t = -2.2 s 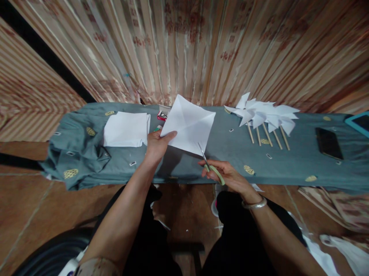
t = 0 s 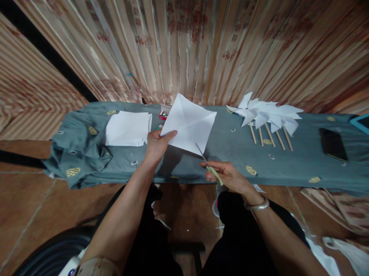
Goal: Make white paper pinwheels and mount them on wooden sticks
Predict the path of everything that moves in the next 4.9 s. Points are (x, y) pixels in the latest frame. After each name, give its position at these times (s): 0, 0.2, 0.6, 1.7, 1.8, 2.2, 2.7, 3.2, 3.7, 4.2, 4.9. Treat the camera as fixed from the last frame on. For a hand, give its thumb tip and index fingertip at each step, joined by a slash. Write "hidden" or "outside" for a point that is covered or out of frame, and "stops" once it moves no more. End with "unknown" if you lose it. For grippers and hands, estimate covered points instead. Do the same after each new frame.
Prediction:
creased white paper square: (189, 124) (192, 127) (191, 127) (196, 131) (195, 131) (197, 133) (196, 133) (195, 129) (197, 131) (189, 128) (204, 167)
green-handled scissors: (208, 164) (208, 164) (208, 165) (209, 163) (209, 163) (209, 162) (209, 161) (210, 159) (210, 160) (207, 164) (230, 160)
left hand: (178, 132)/(175, 131) (180, 134)/(178, 133) (180, 135)/(178, 133) (184, 139)/(181, 137) (184, 139)/(182, 137) (186, 140)/(183, 138) (187, 139)/(182, 138) (187, 136)/(181, 134) (186, 136)/(181, 136) (179, 135)/(175, 133) (192, 163)/(187, 165)
right hand: (204, 176)/(198, 167) (204, 177)/(198, 167) (204, 177)/(199, 168) (201, 175)/(205, 170) (201, 174)/(204, 170) (202, 174)/(202, 168) (202, 172)/(202, 166) (203, 170)/(203, 166) (201, 171)/(201, 165) (204, 177)/(203, 172) (221, 163)/(223, 150)

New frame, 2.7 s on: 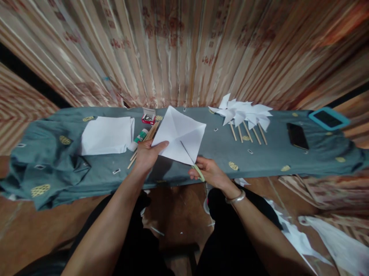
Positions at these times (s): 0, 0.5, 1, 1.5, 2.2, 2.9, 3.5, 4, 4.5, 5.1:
creased white paper square: (179, 136) (178, 132) (180, 134) (172, 131) (190, 168) (212, 129) (187, 131) (181, 136) (168, 127) (160, 124)
green-handled scissors: (193, 163) (194, 160) (194, 161) (192, 166) (213, 160) (235, 135) (216, 134) (208, 141) (196, 156) (184, 172)
left hand: (171, 143)/(166, 141) (170, 139)/(165, 138) (169, 140)/(166, 139) (162, 139)/(159, 137) (178, 166)/(173, 168) (201, 164)/(188, 137) (188, 143)/(182, 139) (173, 139)/(166, 133) (159, 132)/(154, 127) (152, 129)/(146, 125)
right hand: (186, 174)/(188, 168) (187, 171)/(188, 168) (185, 173)/(186, 167) (189, 179)/(189, 174) (205, 163)/(207, 150) (218, 136)/(221, 135) (201, 137)/(207, 132) (194, 146)/(197, 143) (186, 163)/(188, 156) (177, 181)/(178, 175)

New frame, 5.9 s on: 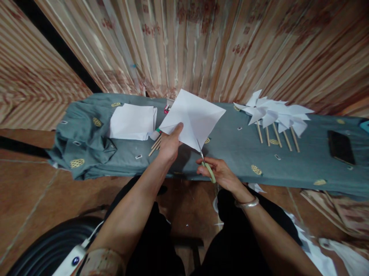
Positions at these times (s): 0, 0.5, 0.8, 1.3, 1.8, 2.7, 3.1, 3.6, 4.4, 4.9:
creased white paper square: (192, 119) (189, 118) (189, 119) (190, 120) (189, 119) (195, 124) (195, 124) stops
left hand: (183, 124)/(176, 118) (180, 123)/(174, 117) (180, 124)/(175, 118) (180, 125)/(174, 118) (180, 124)/(175, 118) (185, 129)/(181, 122) stops

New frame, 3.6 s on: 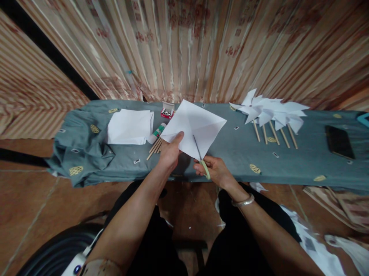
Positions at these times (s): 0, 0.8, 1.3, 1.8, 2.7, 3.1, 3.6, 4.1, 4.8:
creased white paper square: (193, 128) (192, 128) (192, 129) (182, 123) (220, 134) (206, 137) (182, 116) (188, 122) (188, 121)
green-handled scissors: (201, 159) (200, 159) (200, 158) (213, 162) (254, 139) (237, 138) (204, 166) stops
left hand: (182, 133)/(180, 126) (181, 134)/(178, 126) (182, 134)/(178, 125) (173, 129)/(169, 122) (185, 131)/(196, 138) (198, 141)/(196, 139) (173, 126)/(171, 121) (180, 129)/(178, 123) (179, 129)/(177, 124)
right hand: (191, 167)/(194, 168) (190, 168)/(191, 166) (190, 166)/(193, 168) (206, 171)/(206, 169) (235, 139)/(238, 139) (223, 138)/(223, 138) (200, 172)/(193, 173) (197, 169)/(194, 171) (196, 170)/(195, 172)

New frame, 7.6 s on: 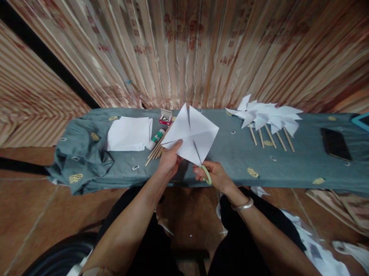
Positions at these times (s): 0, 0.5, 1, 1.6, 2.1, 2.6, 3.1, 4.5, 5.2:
creased white paper square: (190, 134) (190, 135) (190, 135) (189, 136) (178, 134) (197, 155) (195, 143) (185, 134) (186, 135)
green-handled scissors: (201, 163) (201, 163) (201, 163) (200, 165) (227, 160) (228, 147) (223, 144) (206, 169) (206, 170)
left hand: (184, 140)/(180, 132) (185, 140)/(180, 133) (185, 141)/(179, 132) (183, 141)/(178, 134) (171, 137)/(168, 135) (189, 149)/(187, 147) (199, 151)/(193, 147) (185, 142)/(176, 130) (186, 144)/(180, 134)
right hand: (192, 171)/(195, 173) (191, 171)/(194, 173) (191, 171)/(194, 174) (191, 171)/(194, 175) (219, 166)/(217, 164) (214, 155)/(217, 149) (209, 146)/(213, 146) (200, 176)/(198, 180) (201, 177)/(198, 181)

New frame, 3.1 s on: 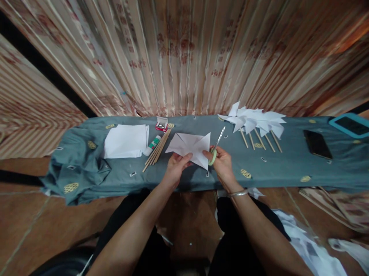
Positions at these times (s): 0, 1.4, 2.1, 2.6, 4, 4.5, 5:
creased white paper square: (190, 148) (180, 139) (182, 141) (182, 141) (182, 141) (184, 143) (186, 144)
green-handled scissors: (216, 148) (201, 172) stops
left hand: (194, 155)/(188, 151) (181, 147)/(172, 136) (181, 149)/(176, 140) (181, 149)/(176, 140) (182, 149)/(175, 139) (184, 151)/(178, 143) (185, 153)/(179, 144)
right hand: (203, 150)/(208, 150) (196, 178)/(194, 183) (196, 179)/(195, 184) (196, 181)/(195, 185) (193, 182)/(196, 181) stops

